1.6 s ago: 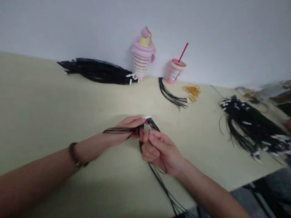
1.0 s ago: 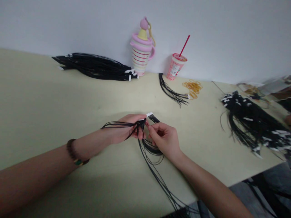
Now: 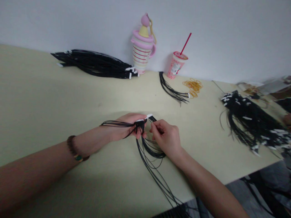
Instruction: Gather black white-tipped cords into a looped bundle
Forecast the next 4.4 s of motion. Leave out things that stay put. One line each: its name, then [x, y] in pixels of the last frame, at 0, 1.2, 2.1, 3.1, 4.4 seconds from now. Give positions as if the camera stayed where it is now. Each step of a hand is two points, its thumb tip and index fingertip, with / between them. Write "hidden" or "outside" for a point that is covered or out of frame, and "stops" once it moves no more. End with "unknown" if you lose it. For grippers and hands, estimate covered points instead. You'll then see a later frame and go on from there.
black cord bundle with white connectors: [141, 127] [143, 128] [141, 122] [139, 119] [138, 120]
left hand: [148, 118]/[147, 126] [150, 119]/[150, 131] [145, 113]/[144, 121] [141, 111]/[142, 118] [142, 112]/[143, 118]
right hand: [153, 126]/[152, 128] [153, 127]/[152, 129] [178, 115]/[174, 119] [156, 136]/[153, 136] [204, 111]/[195, 117]

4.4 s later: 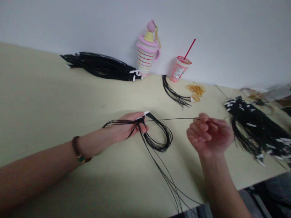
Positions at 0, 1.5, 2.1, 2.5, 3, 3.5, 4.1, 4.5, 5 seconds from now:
black cord bundle with white connectors: [141, 122] [144, 130] [145, 132] [146, 136] [144, 127] [139, 119] [144, 123] [142, 122] [142, 124]
left hand: [144, 115]/[145, 121] [151, 121]/[150, 133] [151, 122]/[151, 134] [153, 127]/[152, 138] [148, 116]/[148, 126] [141, 111]/[139, 119] [146, 114]/[148, 121] [145, 113]/[147, 120] [145, 115]/[147, 124]
right hand: [208, 117]/[198, 123] [157, 134]/[158, 140] [158, 133]/[158, 140] [154, 135]/[156, 140] [180, 118]/[177, 116] [165, 126]/[163, 127] [149, 140]/[149, 149] [161, 135]/[157, 131] [217, 113]/[213, 118]

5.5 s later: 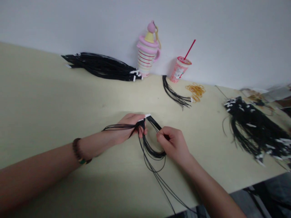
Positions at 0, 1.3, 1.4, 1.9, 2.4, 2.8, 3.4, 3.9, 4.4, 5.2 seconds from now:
black cord bundle with white connectors: [142, 125] [145, 133] [145, 133] [146, 135] [139, 121] [137, 120] [141, 122] stops
left hand: [146, 116]/[147, 126] [152, 123]/[152, 134] [152, 124]/[152, 135] [153, 125]/[150, 137] [143, 111]/[144, 121] [139, 110]/[141, 117] [145, 113]/[147, 121] stops
right hand: [159, 135]/[162, 143] [155, 134]/[155, 141] [155, 135]/[155, 142] [152, 136]/[153, 143] [169, 122]/[163, 121] [161, 126]/[160, 124] [147, 140]/[146, 145] [151, 139]/[150, 143] [151, 143]/[148, 145] [209, 127]/[208, 133]

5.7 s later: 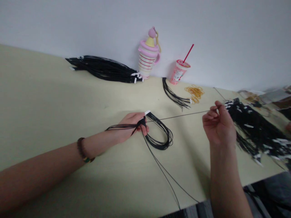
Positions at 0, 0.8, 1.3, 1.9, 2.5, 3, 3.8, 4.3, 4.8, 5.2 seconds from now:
black cord bundle with white connectors: [143, 123] [144, 127] [144, 127] [145, 129] [146, 134] [142, 123] stops
left hand: [146, 113]/[147, 122] [150, 118]/[150, 131] [151, 118]/[150, 131] [152, 119]/[150, 132] [154, 125]/[151, 136] [146, 114]/[147, 124] [144, 113]/[146, 120] stops
right hand: [222, 105]/[218, 103] [157, 132]/[156, 139] [157, 131]/[155, 139] [154, 133]/[153, 142] [153, 133]/[152, 140] [171, 120]/[166, 120] [147, 144]/[147, 147] [153, 139]/[158, 146] [179, 129]/[177, 143] [238, 113]/[237, 111]

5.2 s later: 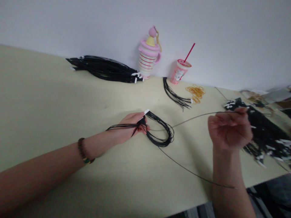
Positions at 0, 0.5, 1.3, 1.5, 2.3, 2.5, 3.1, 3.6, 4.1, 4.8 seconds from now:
black cord bundle with white connectors: [143, 123] [144, 128] [144, 130] [144, 130] [145, 131] [144, 132] [145, 132] [144, 131] [144, 131] [145, 134]
left hand: [145, 113]/[148, 121] [150, 119]/[150, 130] [151, 121]/[150, 133] [151, 121]/[150, 133] [151, 121]/[151, 132] [151, 121]/[150, 133] [152, 122]/[151, 134] [151, 121]/[150, 134] [151, 122]/[150, 134] [153, 124]/[150, 135]
right hand: [241, 114]/[240, 111] [155, 136]/[156, 144] [155, 136]/[155, 142] [154, 136]/[155, 143] [153, 134]/[152, 139] stops

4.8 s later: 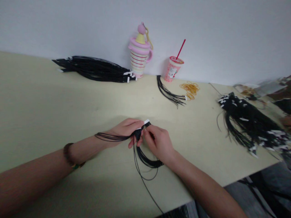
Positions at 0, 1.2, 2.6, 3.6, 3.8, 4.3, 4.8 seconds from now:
black cord bundle with white connectors: [138, 134] [133, 125] [135, 128] [135, 128] [136, 131] stops
left hand: [146, 123]/[143, 134] [138, 117]/[137, 122] [142, 117]/[140, 130] [142, 118]/[141, 131] [144, 119]/[143, 133] stops
right hand: [145, 133]/[144, 138] [143, 145]/[150, 150] [147, 134]/[148, 137] [147, 133]/[147, 136] stops

